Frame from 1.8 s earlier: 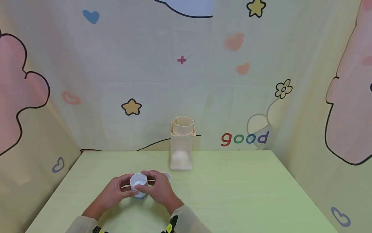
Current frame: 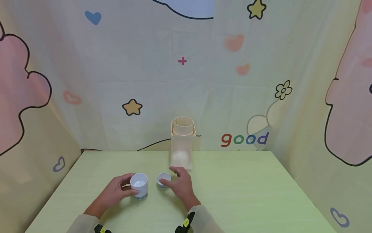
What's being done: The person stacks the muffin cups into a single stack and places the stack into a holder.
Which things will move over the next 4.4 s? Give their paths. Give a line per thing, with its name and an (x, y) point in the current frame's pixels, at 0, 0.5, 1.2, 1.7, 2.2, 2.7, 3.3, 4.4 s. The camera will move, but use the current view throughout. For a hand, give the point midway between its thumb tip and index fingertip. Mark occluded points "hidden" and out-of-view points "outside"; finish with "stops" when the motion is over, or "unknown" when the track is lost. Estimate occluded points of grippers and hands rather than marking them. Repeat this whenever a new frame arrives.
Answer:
white patterned muffin cup: (164, 180) (164, 180) (164, 180) (163, 183) (164, 184) (163, 183) (158, 180) (145, 173)
right hand: (168, 170) (167, 173) (167, 175) (166, 178) (166, 178) (166, 177) (161, 175) (150, 167)

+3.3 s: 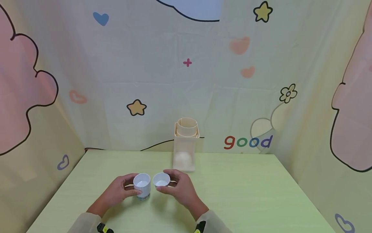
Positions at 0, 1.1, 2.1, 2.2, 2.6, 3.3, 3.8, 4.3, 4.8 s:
white patterned muffin cup: (162, 181) (150, 173) (141, 176) (140, 176) (141, 179) stops
right hand: (164, 175) (154, 167) (145, 169) (145, 170) (146, 172) (147, 174) (147, 175) (147, 175) (150, 176)

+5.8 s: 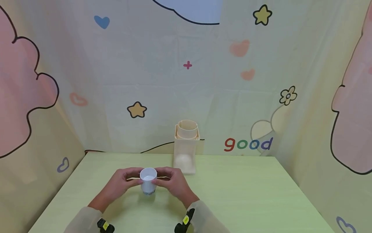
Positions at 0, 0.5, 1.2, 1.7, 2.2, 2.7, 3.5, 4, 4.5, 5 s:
stack of white patterned muffin cups: (149, 182) (153, 171) (161, 152) (168, 137) (174, 126) (179, 116) (188, 115) (188, 120) (188, 122) (189, 123)
white patterned muffin cup: (149, 175) (153, 164) (161, 145) (168, 130) (174, 118) (179, 108) (188, 108) (188, 113) (188, 117) (189, 119)
left hand: (151, 172) (155, 161) (162, 143) (168, 129) (173, 118) (178, 109) (186, 109) (187, 113) (187, 117) (187, 119)
right hand: (156, 172) (160, 161) (168, 143) (176, 129) (181, 118) (186, 110) (194, 109) (193, 113) (193, 117) (193, 119)

